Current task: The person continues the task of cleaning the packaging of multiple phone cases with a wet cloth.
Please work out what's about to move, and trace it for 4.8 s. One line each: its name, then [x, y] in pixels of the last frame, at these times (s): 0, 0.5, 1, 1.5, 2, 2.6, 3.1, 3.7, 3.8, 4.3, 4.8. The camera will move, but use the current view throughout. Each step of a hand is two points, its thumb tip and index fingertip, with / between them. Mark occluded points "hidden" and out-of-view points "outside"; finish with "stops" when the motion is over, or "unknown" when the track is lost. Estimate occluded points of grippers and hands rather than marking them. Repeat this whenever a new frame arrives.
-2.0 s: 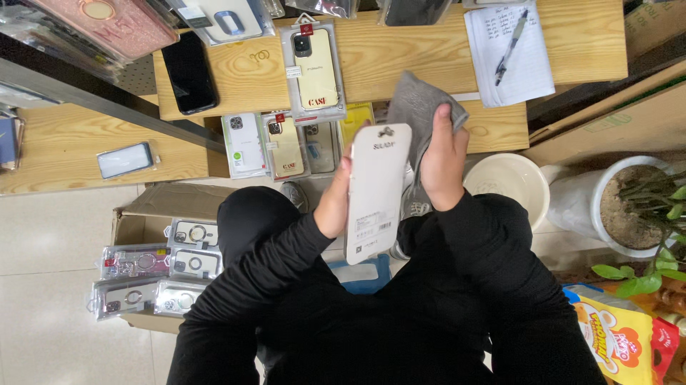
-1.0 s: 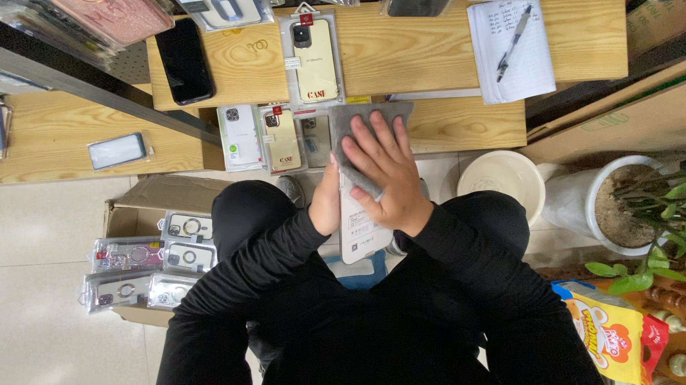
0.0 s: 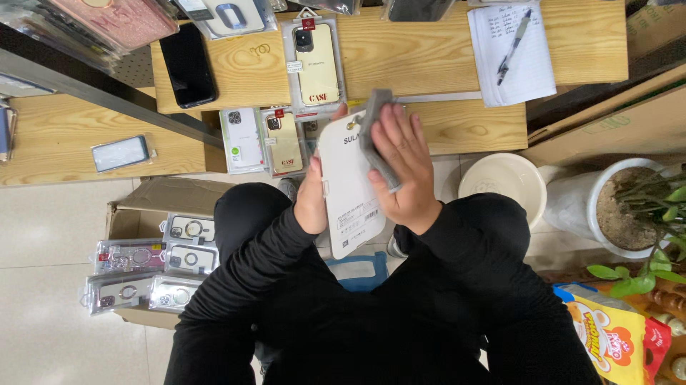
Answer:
gray cleaning cloth: [379, 137] [340, 177] [370, 198] [374, 147] [333, 150] [320, 161] [354, 138] [420, 91] [422, 93] [364, 127] [399, 95]
white-backed SULADA package with clear phone case: [352, 184] [302, 150] [273, 126] [365, 206] [329, 110] [280, 82] [308, 100] [366, 151] [363, 149] [369, 156] [375, 164]
left hand: [322, 165]/[352, 119] [261, 139]/[289, 103] [220, 120]/[248, 91] [347, 168]/[361, 133] [281, 73]/[327, 63] [230, 51]/[274, 34] [262, 82]/[287, 56] [322, 116]/[342, 81] [322, 115]/[345, 84] [334, 124]/[352, 100] [359, 131]/[380, 98]
right hand: [372, 175]/[373, 129] [339, 223]/[329, 181] [389, 190]/[370, 182] [363, 214]/[359, 145] [326, 204]/[305, 154] [333, 209]/[307, 181] [367, 177]/[349, 137] [432, 99]/[416, 72] [448, 106]/[429, 92] [340, 190]/[332, 132] [406, 103]/[402, 63]

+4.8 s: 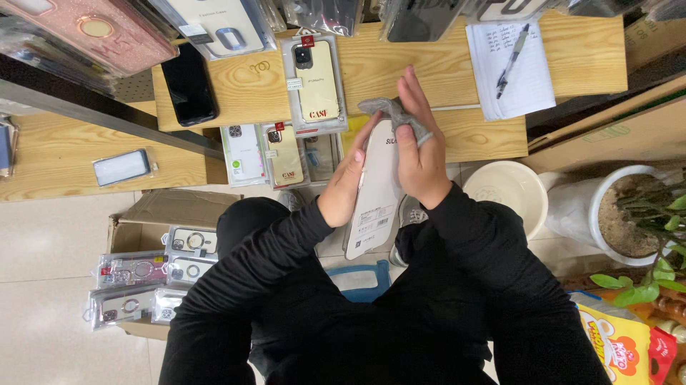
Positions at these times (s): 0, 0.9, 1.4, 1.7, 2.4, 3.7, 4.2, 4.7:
gray cleaning cloth: [399, 120] [363, 148] [321, 205] [346, 198] [350, 161] [379, 139] [431, 109] [433, 110]
white-backed SULADA package with clear phone case: [376, 187] [365, 166] [314, 130] [298, 127] [323, 139] [366, 191] [374, 179] [351, 174]
left hand: [360, 156]/[380, 120] [333, 123]/[355, 114] [265, 102]/[305, 93] [250, 97]/[292, 81] [283, 120]/[306, 100] [352, 145]/[371, 126] [350, 143]/[382, 144] [313, 130]/[374, 126]
right hand: [405, 128]/[402, 88] [344, 200]/[337, 141] [322, 257]/[294, 225] [351, 230]/[329, 207] [345, 208]/[339, 160] [359, 194]/[356, 141] [451, 93]/[448, 102] [463, 93]/[462, 101]

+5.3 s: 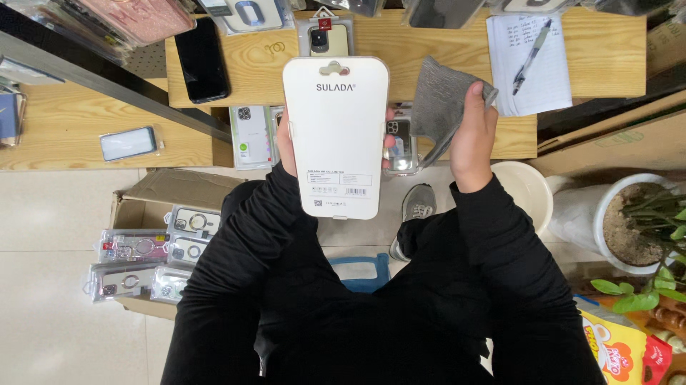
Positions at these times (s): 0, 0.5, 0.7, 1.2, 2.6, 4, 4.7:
gray cleaning cloth: [446, 104] [446, 104] [445, 105] [444, 106] [442, 107] [509, 99] [501, 95]
white-backed SULADA package with clear phone case: [337, 138] [335, 126] [335, 128] [335, 134] [339, 66] [325, 64] [325, 64]
clear SULADA package with black phone case: [400, 142] [400, 142] [400, 142] [400, 142] [400, 142] [400, 142] [431, 148]
left hand: [289, 106]/[365, 85] [288, 92]/[372, 81] [288, 94]/[373, 81] [287, 98]/[380, 92] [364, 22]/[314, 32] [401, 165]/[398, 187] [429, 181]/[414, 176]
right hand: [483, 82]/[478, 94] [482, 89]/[474, 81] [481, 89]/[467, 83] [481, 90]/[470, 85] [478, 90]/[467, 93] [573, 85]/[547, 71] [557, 81]/[544, 73]

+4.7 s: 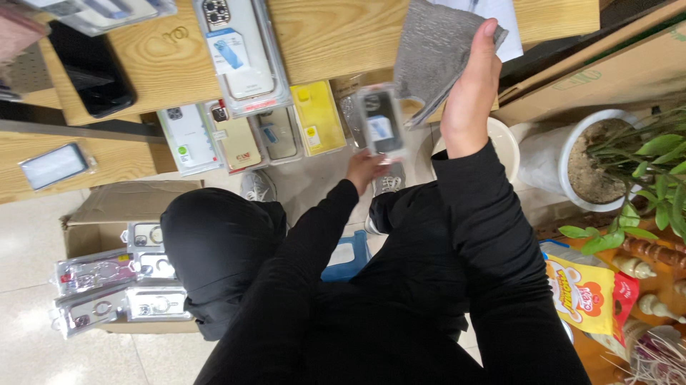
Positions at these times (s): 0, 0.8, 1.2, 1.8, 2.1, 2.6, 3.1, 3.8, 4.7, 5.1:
gray cleaning cloth: [439, 56] [387, 84] [347, 112] [348, 118] [328, 126] [284, 175] [270, 210] [295, 151] [291, 202] [319, 159]
clear SULADA package with black phone case: [379, 123] [297, 111] [274, 140] [276, 159] [286, 166] [266, 162] [179, 133] [275, 198] [183, 134] [259, 185]
left hand: [388, 155]/[374, 151] [333, 180]/[316, 133] [242, 128]/[285, 100] [264, 143]/[306, 132] [279, 148]/[323, 139] [234, 135]/[298, 125] [120, 118]/[209, 71] [299, 160]/[333, 138] [151, 125]/[215, 83] [286, 159]/[279, 101]
right hand: [495, 33]/[484, 22] [421, 65]/[397, 61] [340, 124]/[336, 112] [337, 127]/[331, 112] [343, 194]/[316, 107] [273, 242]/[245, 185] [303, 255]/[255, 219] [302, 221]/[279, 149] [313, 217]/[293, 195] [352, 186]/[316, 118]

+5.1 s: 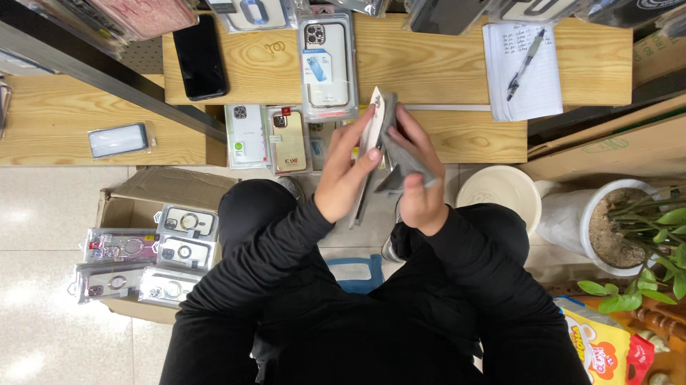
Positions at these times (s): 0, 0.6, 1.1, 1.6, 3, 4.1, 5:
gray cleaning cloth: [399, 155] [358, 181] [361, 215] [397, 156] [342, 213] [334, 218] [399, 171]
clear SULADA package with black phone case: [367, 158] [341, 152] [311, 135] [362, 165] [320, 146] [316, 148] [295, 141]
left hand: [372, 150]/[368, 107] [338, 130]/[335, 95] [300, 112]/[299, 82] [374, 150]/[361, 116] [298, 105]/[310, 109] [272, 113]/[328, 113] [235, 109]/[307, 101]
right hand: [426, 180]/[400, 124] [371, 213]/[344, 182] [381, 202]/[356, 208] [413, 173]/[396, 123] [347, 237]/[326, 219] [353, 254]/[318, 235] [430, 160]/[398, 156]

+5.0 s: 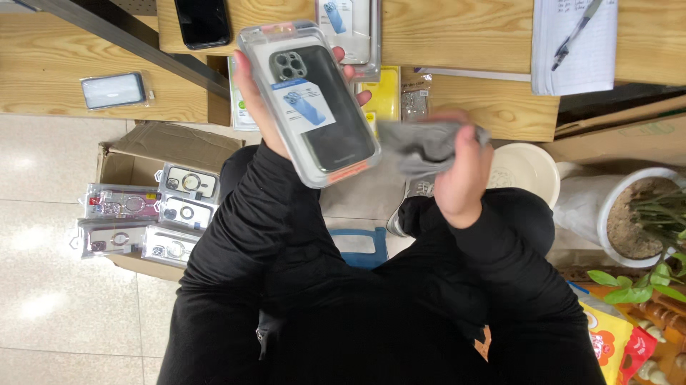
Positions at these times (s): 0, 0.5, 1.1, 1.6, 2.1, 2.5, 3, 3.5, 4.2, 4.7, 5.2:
gray cleaning cloth: [427, 147] [373, 170] [421, 164] [423, 143] [410, 142] [407, 150] [424, 145] [458, 122] [414, 144] [468, 120] [460, 143]
clear SULADA package with black phone case: [309, 105] [327, 118] [318, 94] [299, 79] [305, 84] [313, 95] [363, 120] [409, 145] [327, 88] [404, 142] [400, 161]
left hand: [240, 61]/[326, 55] [274, 66]/[346, 65] [245, 57]/[335, 27] [221, 79]/[295, 9] [230, 116]/[286, 20] [254, 145]/[294, 42] [316, 146]/[371, 65] [391, 144]/[425, 102] [271, 101]/[330, 33] [375, 130]/[411, 108] [411, 152]/[429, 116]
right hand: [467, 137]/[426, 129] [392, 225]/[352, 198] [445, 156]/[404, 135] [466, 140]/[419, 125] [460, 126]/[434, 114] [450, 127]/[418, 124] [454, 127]/[439, 142] [503, 120]/[485, 94] [447, 120]/[427, 113] [510, 117]/[481, 98] [497, 167]/[438, 140]

